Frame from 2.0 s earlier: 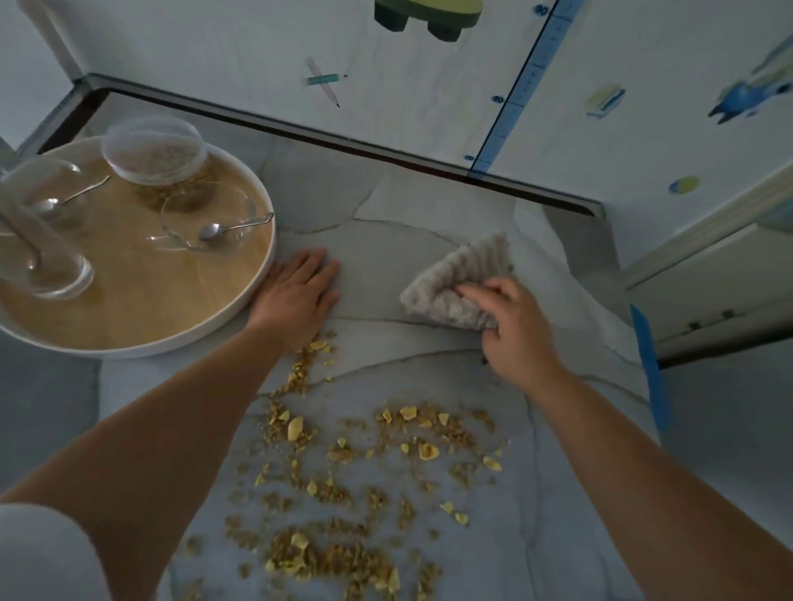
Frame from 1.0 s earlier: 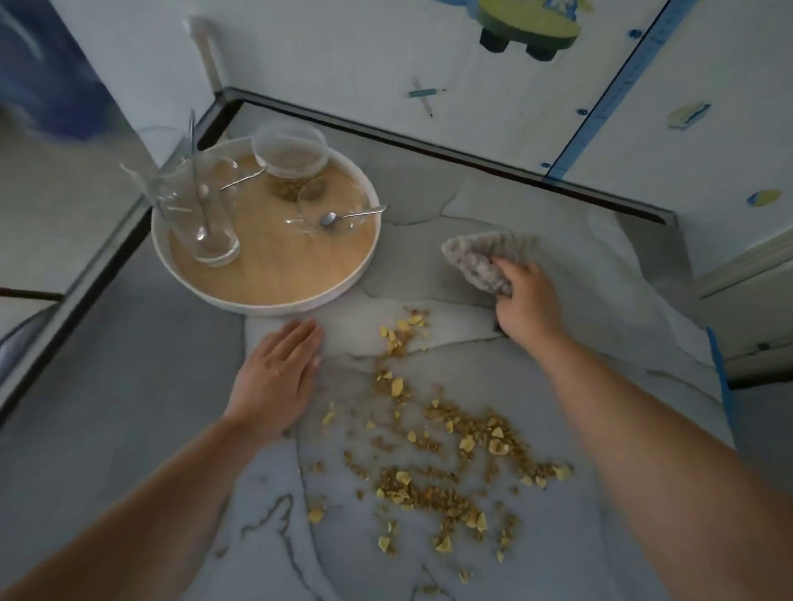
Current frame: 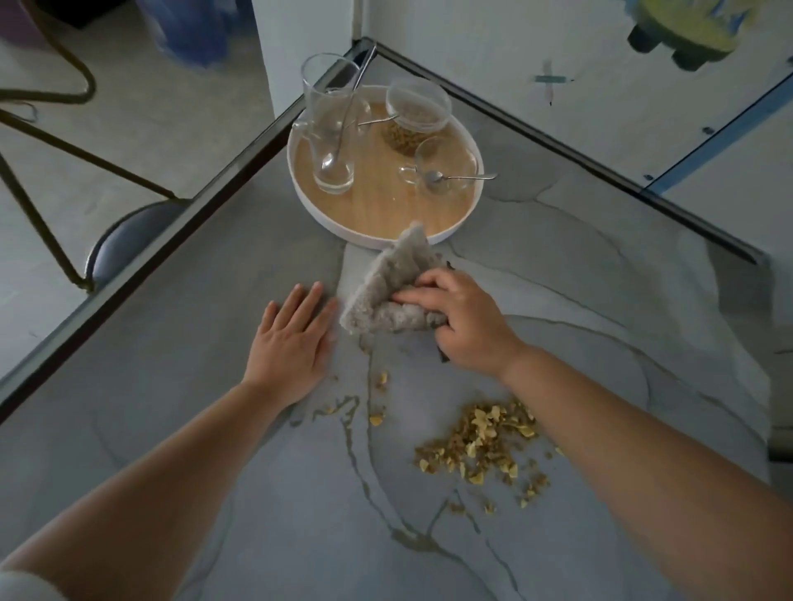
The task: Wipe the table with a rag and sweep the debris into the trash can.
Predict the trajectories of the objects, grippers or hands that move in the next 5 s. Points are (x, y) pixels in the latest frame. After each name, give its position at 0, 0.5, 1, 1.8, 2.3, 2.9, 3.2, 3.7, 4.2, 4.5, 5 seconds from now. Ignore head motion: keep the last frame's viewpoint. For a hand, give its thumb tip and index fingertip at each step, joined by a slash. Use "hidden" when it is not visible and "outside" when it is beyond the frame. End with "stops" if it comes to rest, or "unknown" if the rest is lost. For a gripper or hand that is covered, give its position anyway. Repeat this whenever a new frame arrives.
grey textured rag: (394, 289) (369, 365) (387, 363) (395, 468) (321, 498) (486, 467) (396, 328) (479, 398) (530, 325) (549, 346) (586, 464)
yellow-brown food crumbs: (483, 444) (483, 444) (483, 444) (509, 440) (519, 460) (548, 516) (537, 466) (535, 476) (559, 475) (559, 475) (539, 509)
left hand: (333, 328)/(331, 298) (268, 362)/(257, 329) (269, 441)/(259, 409) (222, 450)/(199, 411) (237, 471)/(216, 430) (368, 480)/(336, 431) (395, 416)/(371, 373) (392, 417)/(369, 384) (463, 432)/(436, 384) (452, 428)/(432, 386) (458, 431)/(434, 388)
right hand: (439, 319)/(397, 297) (399, 380)/(357, 390) (434, 379)/(383, 364) (424, 477)/(399, 503) (343, 517)/(311, 534) (509, 480)/(492, 495) (424, 340)/(385, 343) (509, 416)/(455, 417) (573, 340)/(531, 311) (573, 361)/(540, 335) (638, 470)/(589, 426)

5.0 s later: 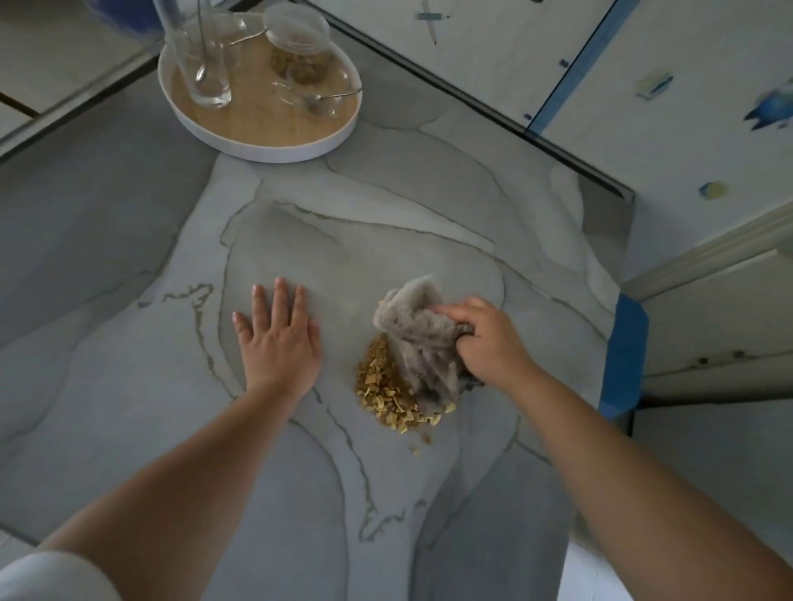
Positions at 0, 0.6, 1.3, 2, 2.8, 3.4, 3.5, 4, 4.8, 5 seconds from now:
grey textured rag: (421, 337) (380, 261) (472, 251) (507, 290) (387, 318) (381, 418) (391, 430) (460, 508) (484, 405) (496, 441)
yellow-brown food crumbs: (394, 393) (409, 411) (409, 411) (409, 411) (409, 411) (424, 452) (437, 464) (501, 527) (513, 515) (517, 529)
left hand: (312, 316)/(295, 282) (314, 315)/(295, 281) (314, 319)/(296, 285) (336, 353)/(318, 316) (311, 396)/(302, 360) (327, 404)/(310, 361) (335, 410)/(315, 367) (380, 467)/(352, 421) (390, 463)/(364, 420) (389, 467)/(365, 421)
right hand: (463, 337)/(426, 304) (396, 281)/(364, 271) (509, 276)/(479, 253) (539, 317)/(519, 277) (431, 343)/(396, 305) (412, 422)/(364, 433) (424, 435)/(377, 449) (488, 509)/(451, 526) (497, 399)/(466, 399) (533, 428)/(487, 426)

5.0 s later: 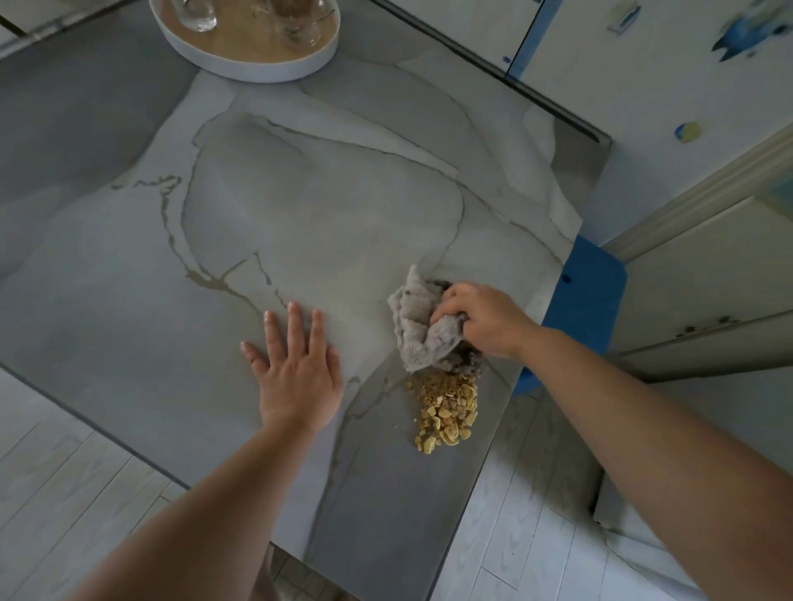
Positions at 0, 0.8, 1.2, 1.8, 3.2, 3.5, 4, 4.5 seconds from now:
grey textured rag: (429, 323) (361, 292) (361, 379) (358, 397) (400, 379) stops
black trash can with plastic liner: hidden hidden hidden hidden (466, 475) (466, 475) (466, 475) (457, 450)
yellow-brown food crumbs: (445, 408) (442, 408) (437, 434) (444, 407) (451, 416) stops
left hand: (329, 345)/(312, 306) (304, 345)/(295, 314) (278, 369)/(270, 331) (259, 365)/(245, 328) (336, 391)/(317, 353) (451, 389)/(446, 350) (558, 429)/(553, 420) (452, 474)/(430, 478)
right hand: (468, 319)/(426, 318) (397, 308)/(360, 288) (383, 395)/(361, 407) (394, 427)/(374, 446) (478, 392)/(452, 362) (541, 374)/(524, 358) (572, 388)/(557, 375) (508, 438)/(500, 426)

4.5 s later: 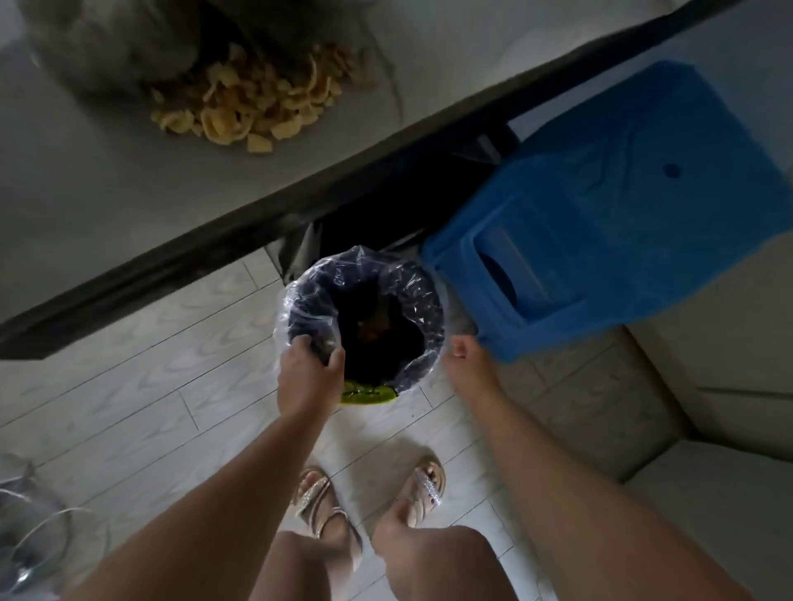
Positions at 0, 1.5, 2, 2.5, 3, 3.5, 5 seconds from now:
grey textured rag: (167, 37) (167, 37) (167, 37) outside (198, 48) (288, 196) outside
black trash can with plastic liner: (364, 325) (368, 367) (362, 358) (382, 334) (388, 333) (388, 348) (387, 335)
yellow-brown food crumbs: (254, 99) (254, 99) (254, 99) (262, 108) (281, 149) (368, 333) (365, 317)
left hand: (339, 346)/(315, 341) (277, 476)/(275, 442) (260, 459)/(262, 421) (279, 427)/(275, 403) (260, 417)/(258, 386) (265, 419)/(262, 383) (271, 421)/(264, 390)
right hand: (444, 353)/(446, 339) (504, 404)/(508, 356) (387, 55)/outside (214, 64)/(138, 17) (248, 65)/(173, 104) (339, 229)/(281, 253) outside

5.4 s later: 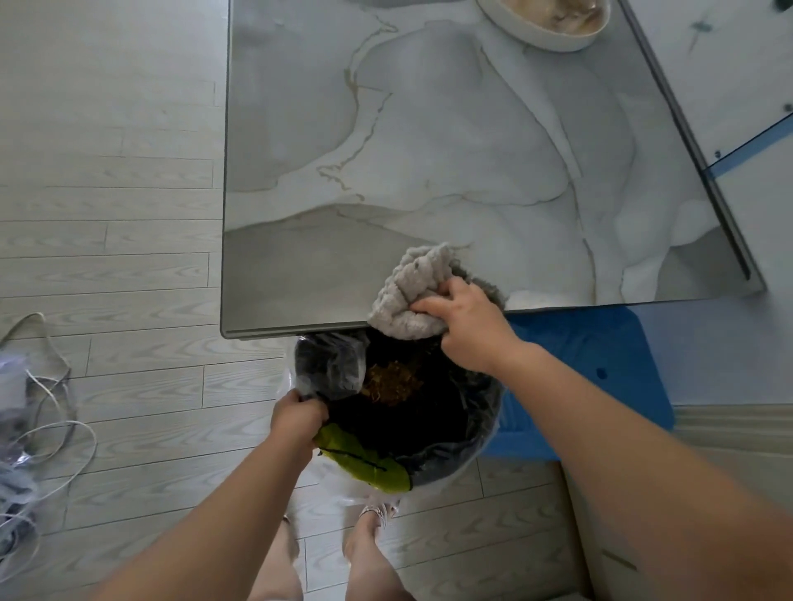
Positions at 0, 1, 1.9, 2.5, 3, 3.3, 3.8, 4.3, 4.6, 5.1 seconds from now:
grey textured rag: (424, 292) (410, 374) (450, 298) (407, 380) (581, 281) (517, 236) (354, 179) (378, 358) (371, 364) (449, 460)
black trash can with plastic liner: (396, 399) (396, 405) (409, 396) (390, 402) (416, 396) (412, 401) (385, 402) (372, 408) (373, 412) (383, 454)
yellow-brown food crumbs: (390, 382) hidden (408, 378) (411, 379) (414, 381) (403, 377) (371, 376) (374, 404) (375, 422) (379, 456)
left hand: (316, 418)/(322, 402) (325, 419)/(329, 399) (336, 411)/(338, 393) (318, 423)/(323, 403) (346, 417)/(348, 398) (327, 411)/(333, 393) (297, 420)/(302, 400) (295, 424)/(300, 405) (291, 420)/(300, 401) (312, 439)/(323, 422)
right hand: (441, 327)/(407, 300) (439, 406)/(418, 377) (472, 323)/(447, 287) (445, 410)/(411, 390) (601, 300)/(586, 270) (510, 254)/(507, 223) (365, 197)/(338, 178) (406, 386)/(380, 379) (393, 417)/(370, 376) (448, 472)/(469, 448)

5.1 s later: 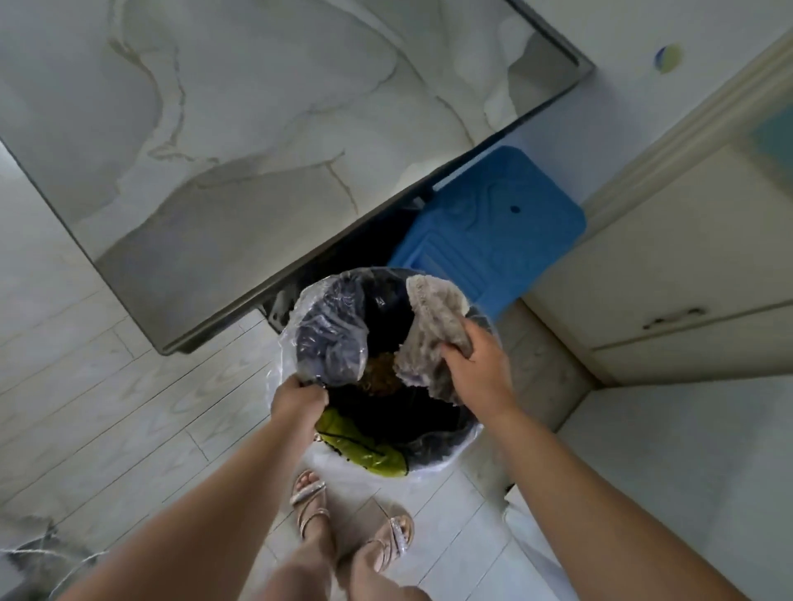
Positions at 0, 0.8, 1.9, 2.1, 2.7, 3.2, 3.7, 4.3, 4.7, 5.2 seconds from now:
grey textured rag: (434, 335) (410, 365) (425, 364) (438, 362) (433, 355) (426, 354) (417, 356) (420, 363) (394, 383) (402, 373)
left hand: (318, 402)/(320, 384) (336, 377)/(343, 362) (414, 357)/(416, 353) (401, 359)/(407, 351) (392, 360)/(405, 358) (411, 366)/(399, 366) (413, 359)/(410, 337) (403, 363)/(406, 340) (411, 360)/(394, 366) (412, 357)/(411, 335)
right hand: (438, 342)/(445, 316) (417, 361)/(415, 359) (431, 359)/(431, 353) (442, 359)/(443, 355) (441, 355)/(441, 349) (433, 359)/(428, 352) (427, 360)/(421, 351) (432, 362)/(429, 362) (414, 367)/(411, 370) (415, 366)/(407, 366)

